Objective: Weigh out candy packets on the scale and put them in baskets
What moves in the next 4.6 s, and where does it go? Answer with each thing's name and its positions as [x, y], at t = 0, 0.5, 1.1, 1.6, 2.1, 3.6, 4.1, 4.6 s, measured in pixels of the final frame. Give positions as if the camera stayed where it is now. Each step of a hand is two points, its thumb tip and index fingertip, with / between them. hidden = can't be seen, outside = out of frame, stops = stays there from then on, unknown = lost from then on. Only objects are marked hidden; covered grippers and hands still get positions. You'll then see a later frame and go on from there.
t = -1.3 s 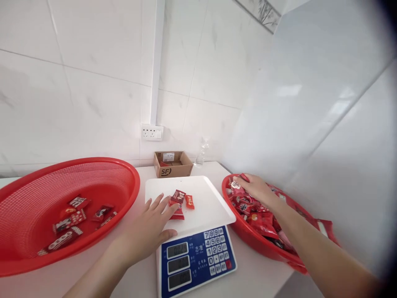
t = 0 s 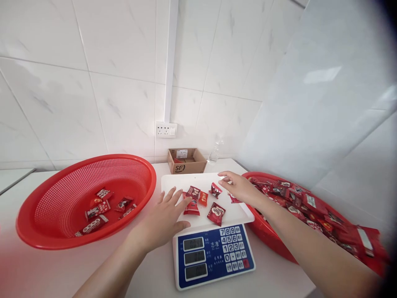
dark red candy packet with white patch: [216, 214] [216, 214] [209, 207] [216, 207] stops
left hand: [189, 222]/[193, 200] [195, 226]/[197, 204] [198, 226]/[197, 205] [193, 203]/[193, 192] [171, 209]/[171, 197] unknown
right hand: [220, 181]/[217, 177] [214, 198]/[210, 193] [217, 205]/[218, 204] [252, 185]/[249, 180] [235, 186]/[231, 184] [233, 185]/[229, 183] [234, 186]/[230, 186] unknown

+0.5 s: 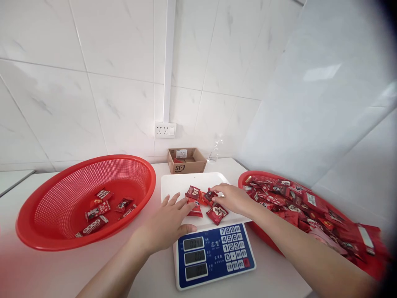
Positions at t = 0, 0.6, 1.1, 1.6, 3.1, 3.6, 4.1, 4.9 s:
red plastic basket: hidden hidden hidden hidden hidden hidden [128, 192] [112, 193]
dark red candy packet with white lettering: [193, 193] [193, 193] [193, 193] [193, 193] [193, 193] [193, 193] [193, 193] [198, 185]
red candy packet: [194, 209] [194, 209] [194, 209] [194, 209] [194, 209] [194, 209] [194, 209] [203, 200]
dark red candy packet with white patch: [217, 213] [209, 207] [216, 207] stops
left hand: [195, 226]/[197, 204] [198, 226]/[197, 205] [192, 203]/[192, 192] [170, 210]/[171, 197] unknown
right hand: [214, 197]/[210, 193] [217, 205]/[218, 204] [252, 184]/[249, 179] [235, 186]/[231, 184] [233, 184]/[229, 182] [234, 186]/[230, 186] unknown

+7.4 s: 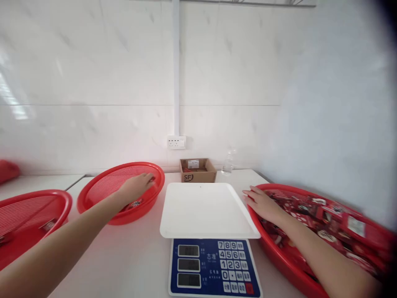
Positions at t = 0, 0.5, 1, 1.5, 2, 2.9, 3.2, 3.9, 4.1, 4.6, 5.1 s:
shiny red candy packet with black character: hidden hidden hidden hidden [249, 186] [184, 213] [185, 211] [188, 209] [187, 210] [184, 210] [187, 213]
gold and red candy: hidden hidden hidden [263, 204] [246, 176] [188, 203] stops
red candy packet with cartoon figure: hidden hidden hidden hidden hidden hidden hidden [295, 218] [266, 202] [204, 192] [202, 188]
right hand: [243, 196]/[241, 193] [267, 218]/[259, 207] [277, 213]/[266, 206] [279, 215]/[263, 199] [244, 185]/[251, 181] [215, 203]/[213, 196] [256, 206]/[253, 199] [294, 213]/[298, 204] [271, 192]/[270, 190] [214, 189]/[217, 186] [211, 218]/[208, 213]

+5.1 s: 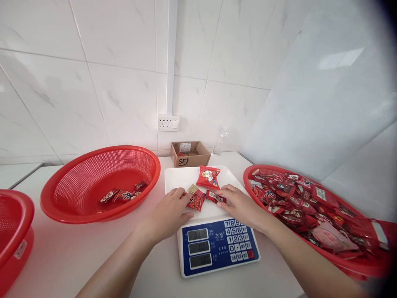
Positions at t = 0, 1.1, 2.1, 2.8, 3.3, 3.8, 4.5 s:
shiny red candy packet with black character: [195, 200] [185, 186] [167, 183] [168, 185] [170, 187] [173, 186] [174, 188]
left hand: [193, 212]/[195, 198] [184, 191]/[186, 183] [171, 182]/[171, 177] [176, 181]/[175, 175] [176, 188]/[175, 180] [180, 186]/[179, 181] [181, 189]/[181, 183]
right hand: [218, 201]/[212, 196] [235, 204]/[234, 192] [269, 202]/[262, 190] [269, 173]/[267, 178] [263, 199]/[259, 189] [273, 181]/[265, 176] [276, 193]/[269, 180]

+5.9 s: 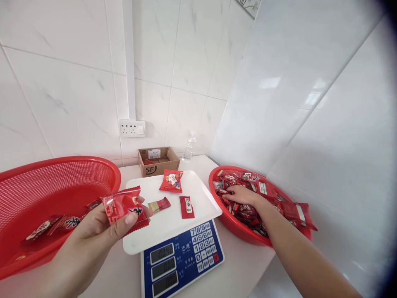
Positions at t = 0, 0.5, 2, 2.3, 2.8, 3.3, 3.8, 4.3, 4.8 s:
shiny red candy packet with black character: [126, 211] [118, 211] [123, 209] [122, 211] [124, 212] stops
red candy packet with cartoon figure: [172, 180] [172, 180] [172, 180] [172, 180] [172, 180] [172, 180] [172, 180] [170, 183] [169, 192]
small red candy packet with round label: hidden [216, 176] [172, 219] stops
small dark red printed candy packet: hidden hidden hidden hidden hidden hidden [213, 176] [186, 194] [187, 196]
left hand: [137, 211]/[139, 200] [131, 210]/[137, 205] [134, 209]/[140, 202] [134, 212]/[140, 206] [133, 214]/[142, 204] [132, 215]/[140, 203] [136, 215]/[145, 209] [139, 215]/[147, 211] [138, 215]/[145, 207]
right hand: [222, 197]/[228, 199] [218, 179]/[219, 183] [230, 182]/[231, 185] [227, 197]/[228, 192] [230, 191]/[228, 186] [232, 181]/[231, 177] [215, 180]/[210, 173] [180, 188]/[176, 175] [175, 193]/[169, 190]

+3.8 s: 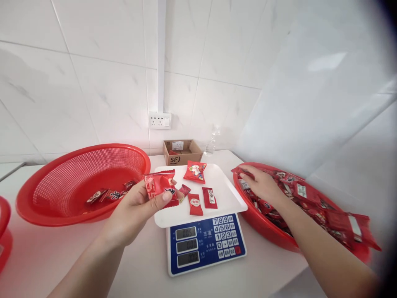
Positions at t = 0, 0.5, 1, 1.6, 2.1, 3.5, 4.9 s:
shiny red candy packet with black character: [161, 188] [164, 189] [162, 189] [162, 191] [159, 190] [289, 174] hidden
gold and red candy: [183, 192] [183, 192] [183, 192] [183, 192] [183, 192] hidden [189, 213]
red candy packet with cartoon figure: [195, 171] [195, 172] [194, 181] [197, 179] [197, 179] [197, 179] [197, 186]
small dark red printed candy packet: [239, 171] [209, 184] [210, 186] stops
left hand: [171, 192]/[178, 188] [174, 192]/[180, 190] [173, 192]/[178, 187] [172, 193]/[177, 190] [166, 187]/[175, 184] [296, 181]/[277, 160] [198, 196]/[201, 185]
right hand: [242, 173]/[236, 167] [204, 178]/[200, 166] [200, 181]/[193, 178] [232, 170]/[229, 167] [239, 183]/[239, 178] stops

